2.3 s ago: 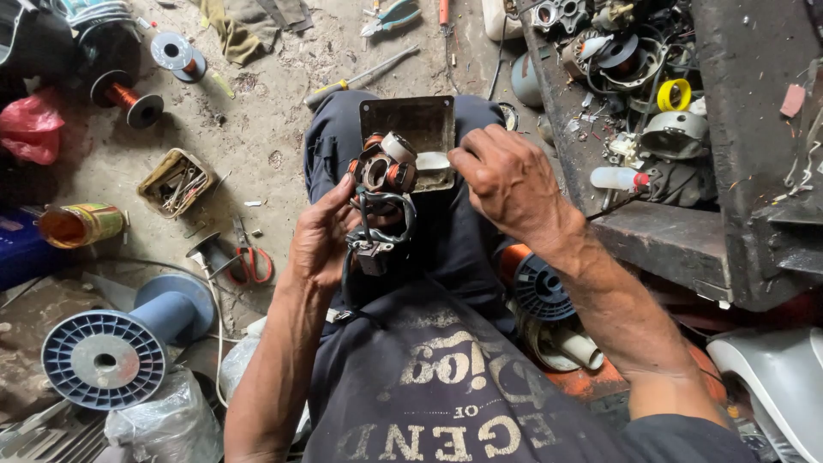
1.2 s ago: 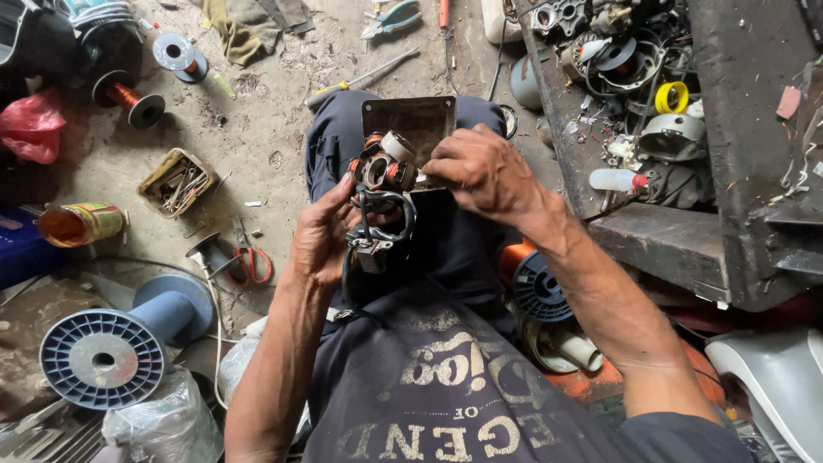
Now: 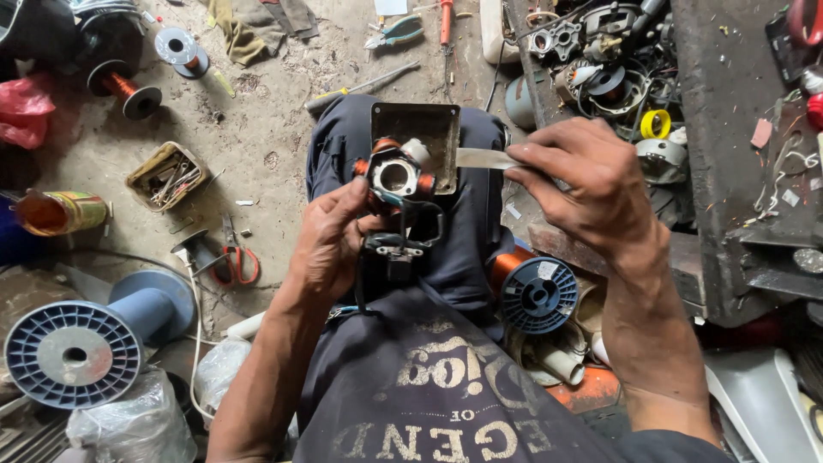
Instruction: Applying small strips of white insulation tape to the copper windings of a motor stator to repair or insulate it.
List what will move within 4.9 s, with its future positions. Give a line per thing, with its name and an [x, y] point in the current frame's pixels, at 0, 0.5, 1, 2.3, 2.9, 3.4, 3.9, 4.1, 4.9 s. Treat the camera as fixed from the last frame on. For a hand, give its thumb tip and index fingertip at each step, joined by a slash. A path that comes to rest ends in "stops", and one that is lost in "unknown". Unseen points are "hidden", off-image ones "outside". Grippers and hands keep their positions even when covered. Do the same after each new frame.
motor stator with copper coils and wires: [395, 176] [416, 184] [420, 186] [422, 186] [418, 185] [416, 186] [415, 186] [416, 186] [392, 204]
translucent white plastic strip: [486, 159] [462, 164] [457, 161] [460, 159] [470, 163] [470, 166] [466, 164] [465, 164] [485, 158]
left hand: [361, 182]/[383, 187] [382, 191]/[399, 194] [389, 194]/[403, 198] [391, 195]/[404, 199] [386, 192]/[403, 196] [386, 193]/[399, 198] [385, 194]/[402, 197] [386, 193]/[398, 200] [353, 207]/[356, 217]
right hand: [511, 165]/[510, 156] [498, 174]/[492, 161] [493, 172]/[484, 158] [488, 175]/[488, 161] [496, 182]/[496, 180] [494, 186]/[494, 181] [494, 183]/[493, 180] [493, 183]/[491, 176] [505, 182]/[514, 160]

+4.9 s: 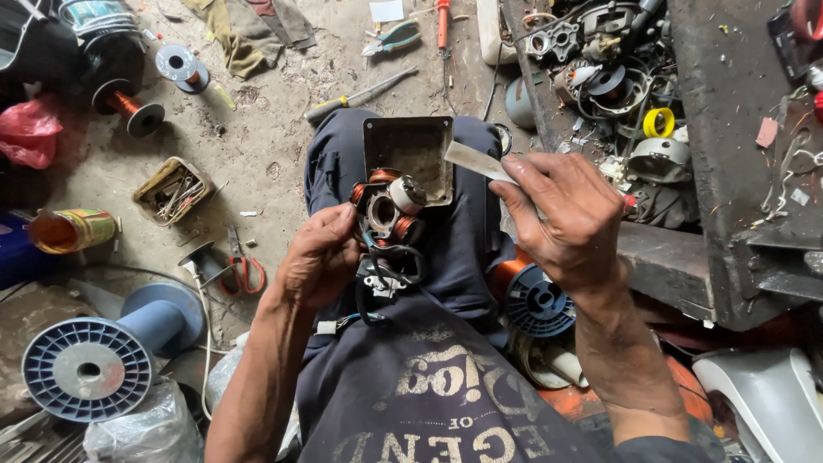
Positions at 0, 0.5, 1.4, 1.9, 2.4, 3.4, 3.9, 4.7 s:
motor stator with copper coils and wires: [386, 208] [380, 200] [372, 196] [374, 197] [375, 197] [375, 194] [402, 209] [407, 211]
translucent white plastic strip: [476, 161] [449, 163] [407, 184] [434, 183] [435, 196] [437, 188] [469, 178] [454, 188]
left hand: [347, 213]/[351, 223] [343, 198]/[364, 208] [341, 189]/[360, 201] [341, 190]/[359, 199] [342, 193]/[359, 203] [342, 192]/[361, 201] [369, 219]/[399, 194] [375, 218]/[403, 203]
right hand: [497, 184]/[505, 161] [472, 165]/[473, 168] [421, 178]/[420, 184] [456, 188]/[463, 195] [456, 197]/[460, 200] [455, 190]/[463, 188] [503, 190]/[500, 171] [512, 195]/[492, 185]

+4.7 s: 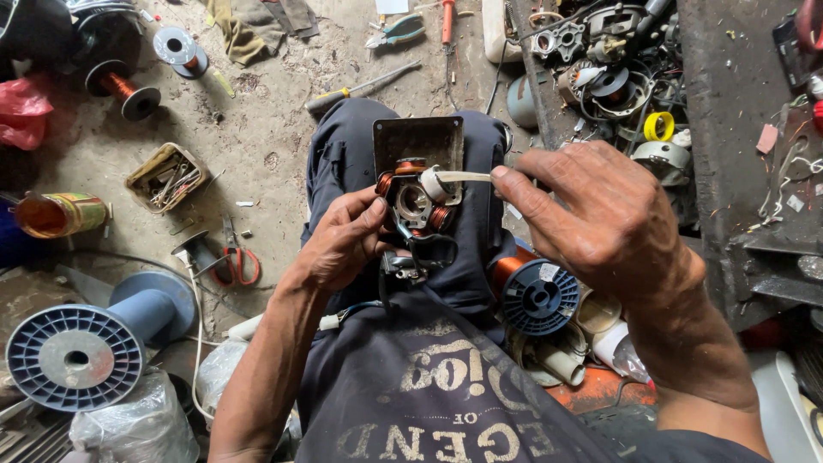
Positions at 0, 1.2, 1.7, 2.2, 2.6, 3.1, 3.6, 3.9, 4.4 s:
motor stator with copper coils and wires: [414, 201] [416, 205] [415, 204] [412, 206] [413, 206] [411, 206] [410, 205] [396, 201] [382, 187]
translucent white plastic strip: [465, 176] [458, 170] [463, 168] [463, 170] [460, 169] [457, 171] [467, 164] [460, 155] [432, 143]
left hand: [382, 206]/[409, 192] [385, 207]/[411, 192] [384, 211]/[411, 191] [380, 212]/[409, 190] [381, 212]/[408, 190] [382, 213]/[407, 189] [380, 212]/[404, 190] [362, 202]/[382, 185] [345, 192]/[370, 185]
right hand: [523, 184]/[505, 174] [510, 183]/[494, 170] [508, 185]/[498, 168] [510, 178]/[500, 173] [498, 184]/[495, 173] [500, 184]/[495, 179] [508, 176]/[507, 167] [486, 155]/[488, 157] [457, 146]/[454, 148]

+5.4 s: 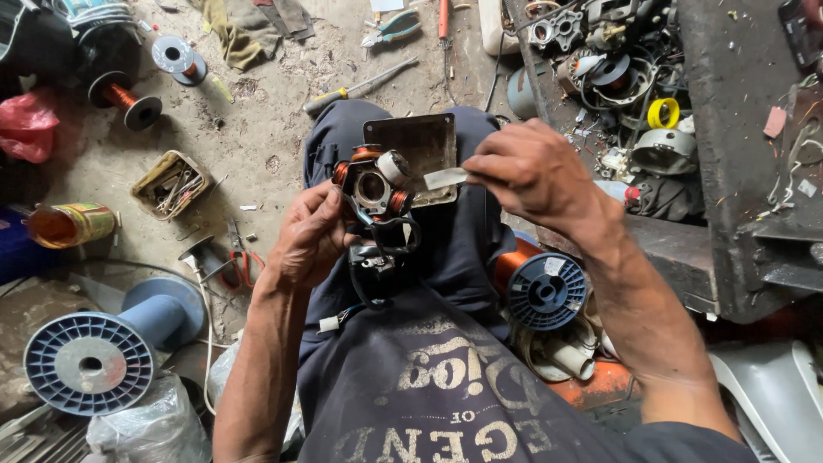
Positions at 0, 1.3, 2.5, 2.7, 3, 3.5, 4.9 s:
motor stator with copper coils and wires: [373, 185] [390, 192] [388, 185] [383, 190] [370, 189] [370, 190] [360, 194]
translucent white plastic strip: [447, 177] [443, 175] [462, 174] [473, 166] [446, 148] [421, 173] [422, 170]
left hand: [334, 192]/[359, 188] [354, 191]/[385, 197] [344, 184]/[374, 190] [337, 198]/[361, 202] [334, 193]/[357, 195] [335, 194]/[357, 182] [315, 197]/[337, 177]
right hand: [466, 171]/[473, 170] [494, 186]/[468, 174] [510, 195]/[487, 179] [505, 175]/[500, 169] [467, 159]/[467, 160] [435, 171]/[441, 177] [442, 168]/[446, 164]

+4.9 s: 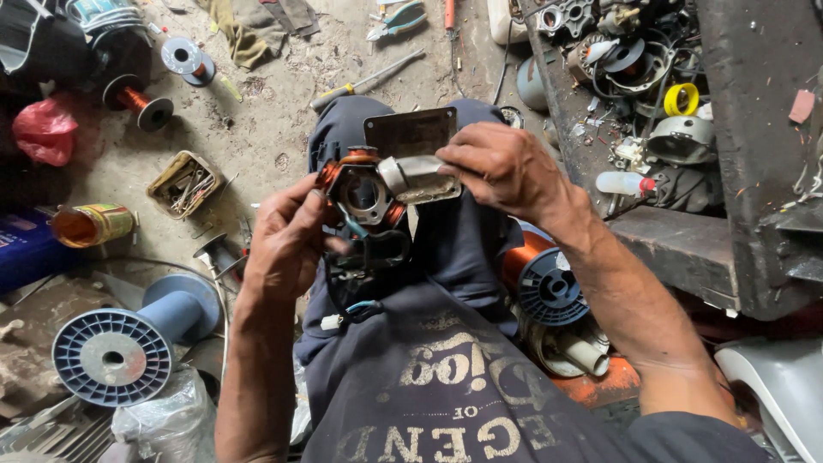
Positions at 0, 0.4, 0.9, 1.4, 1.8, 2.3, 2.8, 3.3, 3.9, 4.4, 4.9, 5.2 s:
motor stator with copper coils and wires: [361, 190] [323, 193] [326, 199] [328, 198] [330, 197] [349, 195] [401, 199] [413, 197] [413, 202] [411, 197] [407, 200] [390, 202]
translucent white plastic strip: [422, 165] [424, 176] [424, 176] [424, 176] [424, 176] [428, 171] [470, 155] [460, 182] [457, 190] [458, 173] [469, 173] [486, 175]
left hand: [316, 193]/[339, 173] [270, 203]/[295, 172] [271, 207]/[300, 177] [274, 207]/[303, 177] [275, 208]/[306, 176] [304, 197]/[324, 172] [360, 195]/[380, 181] [372, 188]/[402, 183] [370, 192]/[400, 190] [373, 194]/[392, 175] [375, 200]/[392, 176] [354, 204]/[372, 182]
right hand: [444, 163]/[448, 159] [438, 169]/[446, 149] [448, 110]/[442, 108] [448, 112]/[441, 112] [453, 104]/[447, 100] [454, 169]/[458, 162] [499, 159]/[500, 142] [484, 179]/[487, 183] [483, 196]/[480, 196] [487, 171]/[483, 158] [487, 184]/[485, 168] [517, 181]/[511, 184]

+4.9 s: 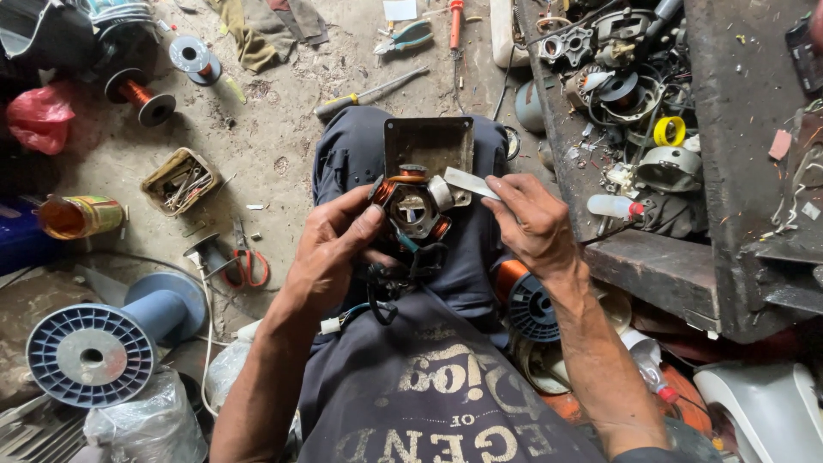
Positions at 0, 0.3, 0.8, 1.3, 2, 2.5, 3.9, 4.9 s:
motor stator with copper coils and wires: [411, 207] [394, 208] [315, 216] [298, 221] [302, 222] [303, 223] [276, 222] [281, 227]
translucent white plastic strip: [472, 184] [489, 186] [404, 172] [376, 176] [375, 170] [369, 184] [340, 191] [372, 200]
left hand: [381, 205]/[397, 183] [359, 208]/[376, 187] [264, 229]/[290, 205] [246, 237]/[277, 216] [249, 239]/[279, 216] [250, 238]/[282, 212] [208, 239]/[244, 215] [216, 245]/[251, 218]
right hand: [486, 196]/[485, 181] [516, 195]/[510, 197] [432, 192]/[423, 192] [399, 200]/[390, 192] [401, 191]/[394, 186] [406, 199]/[395, 201] [377, 188]/[371, 194] [412, 198]/[407, 197]

